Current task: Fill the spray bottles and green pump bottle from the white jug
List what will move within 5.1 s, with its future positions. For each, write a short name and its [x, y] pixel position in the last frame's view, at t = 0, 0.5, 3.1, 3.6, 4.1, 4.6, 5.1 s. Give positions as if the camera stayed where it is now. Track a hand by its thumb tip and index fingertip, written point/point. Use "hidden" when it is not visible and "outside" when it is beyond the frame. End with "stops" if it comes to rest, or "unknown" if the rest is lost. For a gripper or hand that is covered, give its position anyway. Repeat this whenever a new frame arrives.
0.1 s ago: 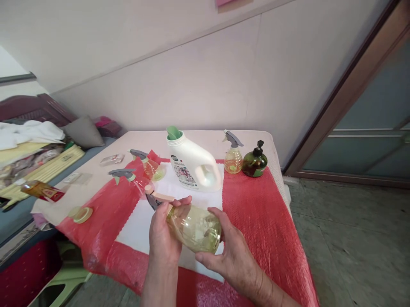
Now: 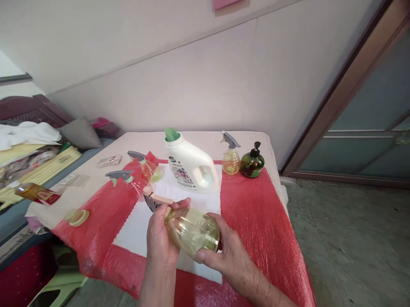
clear yellow spray bottle body: [194, 232] [189, 230] [230, 181] stops
gray and peach spray head: [156, 200] [155, 203] [233, 161] stops
clear pink spray bottle body: [140, 188] [140, 188] [133, 196] [167, 211] [201, 215] [195, 244] [183, 239]
gray and green spray head: [120, 176] [120, 176] [119, 180] [161, 186] [193, 172] [151, 203] [143, 205]
left hand: [167, 201]/[173, 208] [170, 202]/[173, 206] [144, 206]/[155, 205] [153, 209]/[158, 202] [206, 209]/[199, 192] [166, 203]/[176, 202] [161, 202]/[171, 204]
right hand: [198, 251]/[201, 221] [203, 232]/[204, 213] [121, 188]/[128, 178] [164, 194]/[172, 189] [225, 202]/[210, 199] [210, 223]/[196, 230] [205, 241]/[201, 220]

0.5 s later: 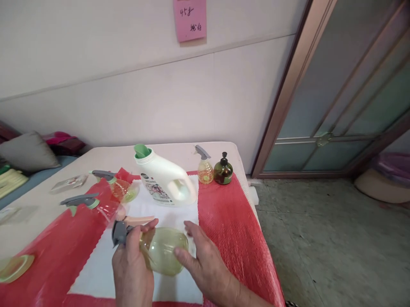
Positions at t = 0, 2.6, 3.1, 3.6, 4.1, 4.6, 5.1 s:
clear yellow spray bottle body: [165, 251] [205, 191] stops
gray and peach spray head: [125, 229] [205, 172] stops
clear pink spray bottle body: [110, 213] [98, 224] [137, 236] [173, 233] [166, 267] [153, 265] [154, 286]
gray and green spray head: [81, 201] [77, 208] [127, 210] [162, 189] [114, 231] [104, 236] [131, 234]
left hand: [141, 224]/[145, 228] [108, 236]/[123, 232] [121, 237]/[126, 228] [176, 226]/[172, 208] [135, 227]/[148, 223] [130, 226]/[142, 226] [151, 232]/[165, 235]
right hand: [177, 250]/[179, 230] [82, 217]/[93, 203] [135, 216]/[144, 210] [196, 215]/[183, 214] [183, 239]/[171, 249] [179, 260]/[176, 237] [163, 293]/[161, 246]

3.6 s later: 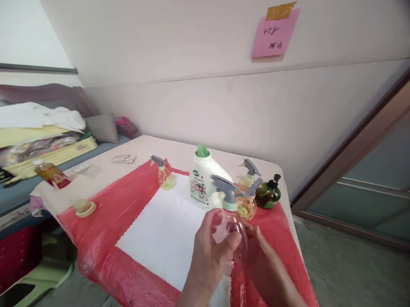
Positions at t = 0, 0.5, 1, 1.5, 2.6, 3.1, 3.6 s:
clear pink spray bottle body: [228, 236] [226, 268] [213, 258] [219, 280] [223, 250] [199, 251] [193, 248]
gray and green spray head: [225, 190] [199, 217] [186, 216] [199, 221] [129, 244] [112, 238] [100, 221]
left hand: [238, 231]/[226, 211] [197, 215]/[202, 216] [192, 213]/[197, 217] [212, 226]/[220, 234] [128, 218]/[139, 220] [133, 215]/[142, 218] [134, 211]/[144, 214]
right hand: [253, 228]/[234, 221] [234, 246]/[215, 250] [229, 265]/[220, 241] [220, 289]/[209, 242] [218, 259]/[228, 233] [203, 261]/[212, 231] [205, 190]/[217, 181]

